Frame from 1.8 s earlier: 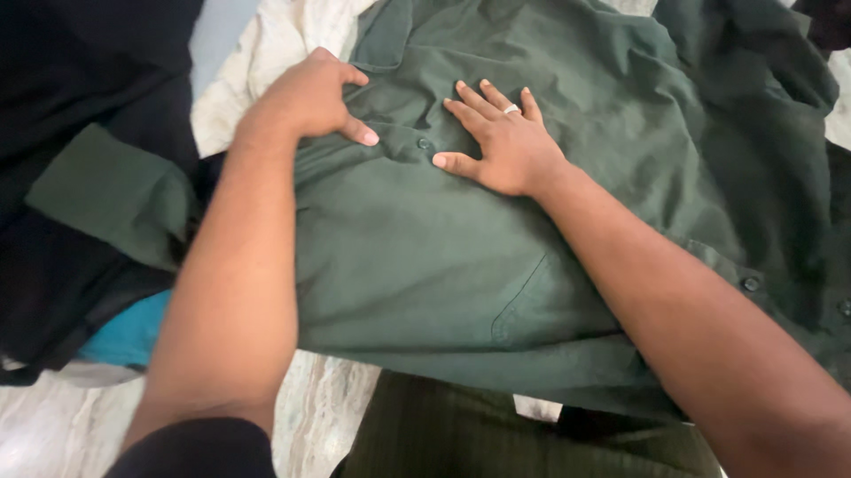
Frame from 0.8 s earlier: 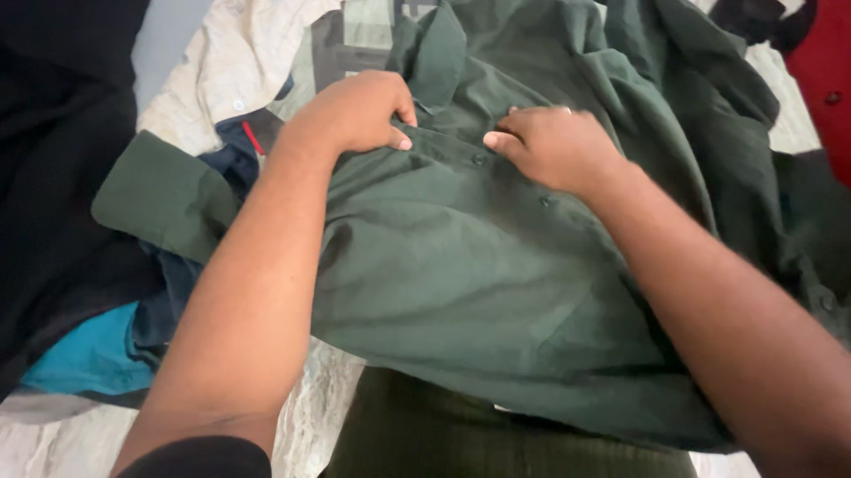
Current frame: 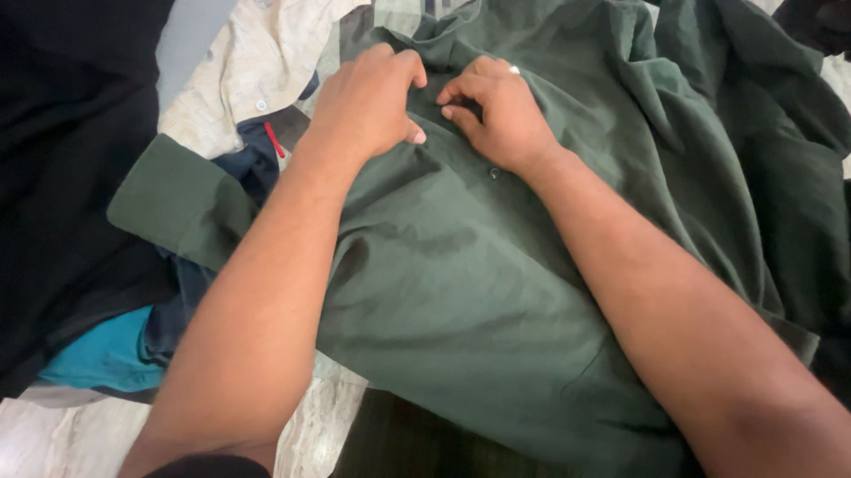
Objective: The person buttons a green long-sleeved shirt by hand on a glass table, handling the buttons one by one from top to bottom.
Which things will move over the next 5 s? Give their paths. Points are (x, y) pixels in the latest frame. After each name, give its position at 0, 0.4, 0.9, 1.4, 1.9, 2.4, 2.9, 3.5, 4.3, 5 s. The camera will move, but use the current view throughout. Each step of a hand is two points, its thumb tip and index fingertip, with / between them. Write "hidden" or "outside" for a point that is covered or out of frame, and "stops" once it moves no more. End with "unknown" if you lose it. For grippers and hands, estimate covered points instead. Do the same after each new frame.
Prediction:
left hand: (418, 139)/(411, 76) (414, 139)/(415, 126) (427, 126)/(426, 109) (427, 122)/(425, 103) (431, 119)/(433, 105) (429, 124)/(435, 115) (415, 127)/(427, 118) (422, 86)/(422, 78) (360, 77)/(347, 64) (341, 70)/(339, 53)
right hand: (453, 115)/(450, 101) (446, 129)/(444, 122) (448, 116)/(440, 103) (451, 114)/(444, 95) (457, 119)/(438, 98) (449, 128)/(435, 99) (447, 125)/(449, 96) (444, 104)/(443, 85) (437, 127)/(432, 104) (470, 90)/(471, 55)

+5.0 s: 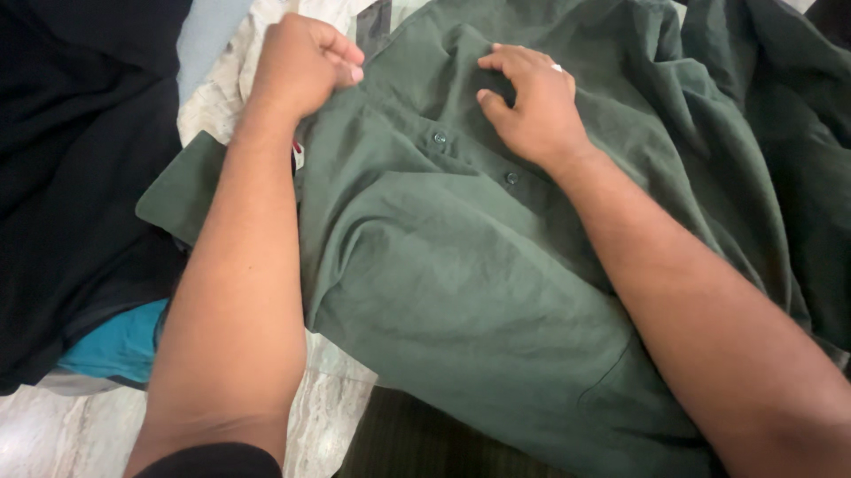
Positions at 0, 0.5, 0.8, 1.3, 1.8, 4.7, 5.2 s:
green long-sleeved shirt: (552, 228) (558, 226) (552, 219) (549, 220) (567, 174) (550, 169) (577, 160)
left hand: (355, 76)/(353, 59) (362, 64)/(335, 67) (348, 44)/(324, 40) (455, 205)/(467, 160) (477, 193)/(477, 127) (258, 114)/(229, 87) (234, 81)/(200, 62)
right hand: (485, 98)/(487, 63) (506, 97)/(519, 61) (608, 98)/(617, 82) (669, 301)/(685, 220) (673, 205)/(697, 143) (734, 424)/(757, 419) (749, 410)/(823, 334)

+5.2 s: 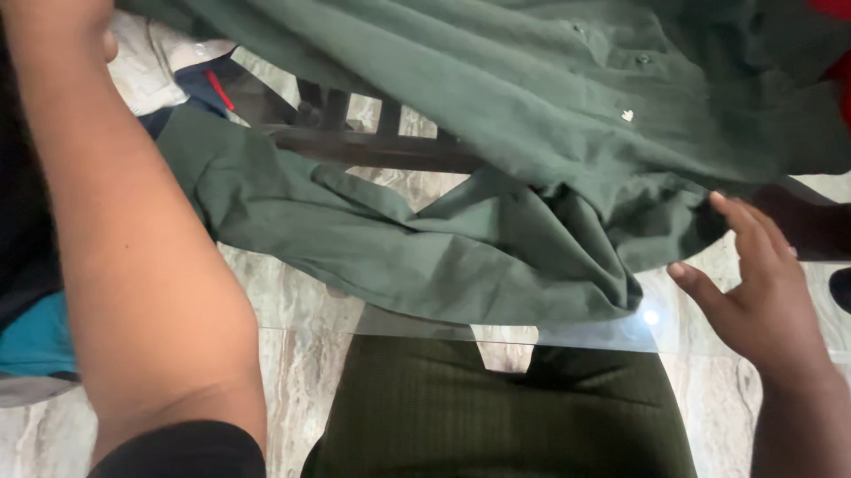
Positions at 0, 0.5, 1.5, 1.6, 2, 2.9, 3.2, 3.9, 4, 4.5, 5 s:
green long-sleeved shirt: (519, 86) (515, 96) (590, 147) (592, 154) (573, 149) (548, 122) (538, 120) (540, 147) (539, 150) (531, 132) (534, 143)
left hand: (171, 9)/outside (243, 40)/(228, 18) (16, 352)/(66, 305) outside/(73, 322) (40, 94)/(36, 25) (221, 111)/(224, 114) (202, 126)/(189, 112) (250, 121)/(228, 96) (284, 122)/(249, 105) outside (305, 130)/(300, 101)
right hand: (666, 272)/(718, 197) (688, 258)/(680, 229) (806, 308)/(793, 317) (824, 314)/(803, 320) (839, 226)/(827, 230) (653, 304)/(688, 254) (678, 272)/(678, 279) (714, 288)/(754, 250) (713, 267)/(757, 230) (751, 163)/(754, 167) (590, 283)/(595, 255)

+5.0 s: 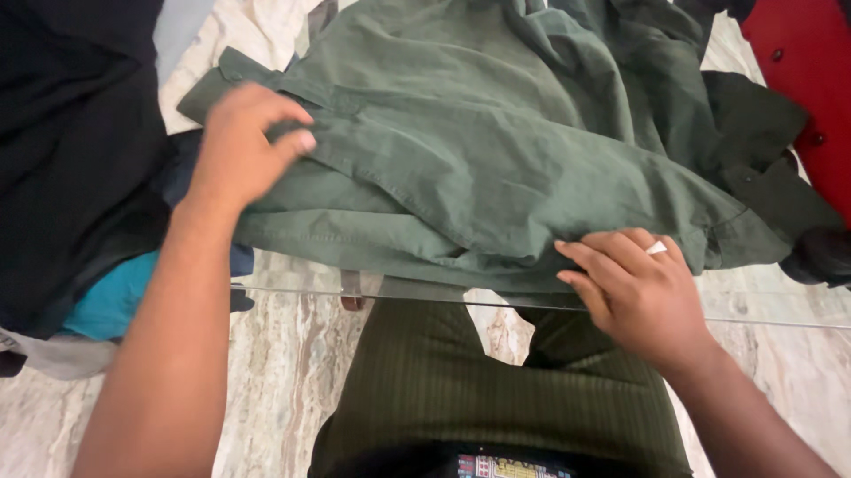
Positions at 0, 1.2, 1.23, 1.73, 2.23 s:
green long-sleeved shirt: (519, 146) (513, 153) (513, 153) (502, 155) (494, 154)
left hand: (299, 145)/(293, 119) (266, 163)/(278, 156) (263, 161)/(276, 154) (272, 143)/(274, 122) (295, 127)/(286, 120)
right hand: (566, 274)/(568, 247) (586, 347)/(582, 342) (584, 348)/(582, 342) (615, 272)/(617, 248) (566, 260)/(583, 194)

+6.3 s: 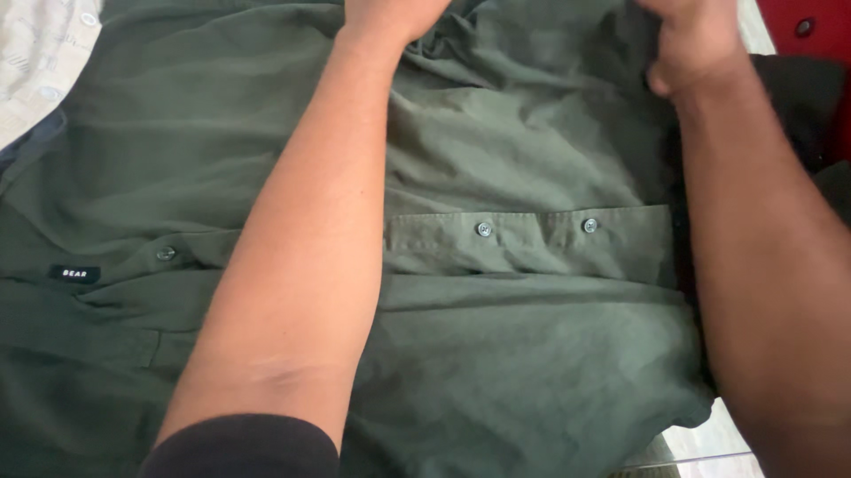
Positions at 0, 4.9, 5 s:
green long-sleeved shirt: (425, 239) (390, 219) (388, 221)
right hand: outside/(618, 6) (593, 96)/(577, 46) (595, 95)/(573, 51)

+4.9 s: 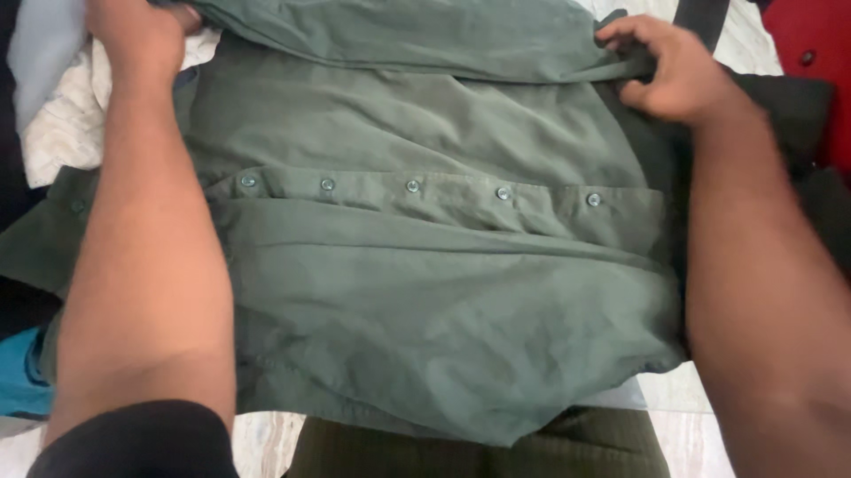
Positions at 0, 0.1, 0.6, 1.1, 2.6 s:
right hand: (620, 91)/(607, 44) (621, 92)/(603, 49) (675, 54)/(658, 37) (659, 71)/(640, 47) (666, 70)/(642, 81)

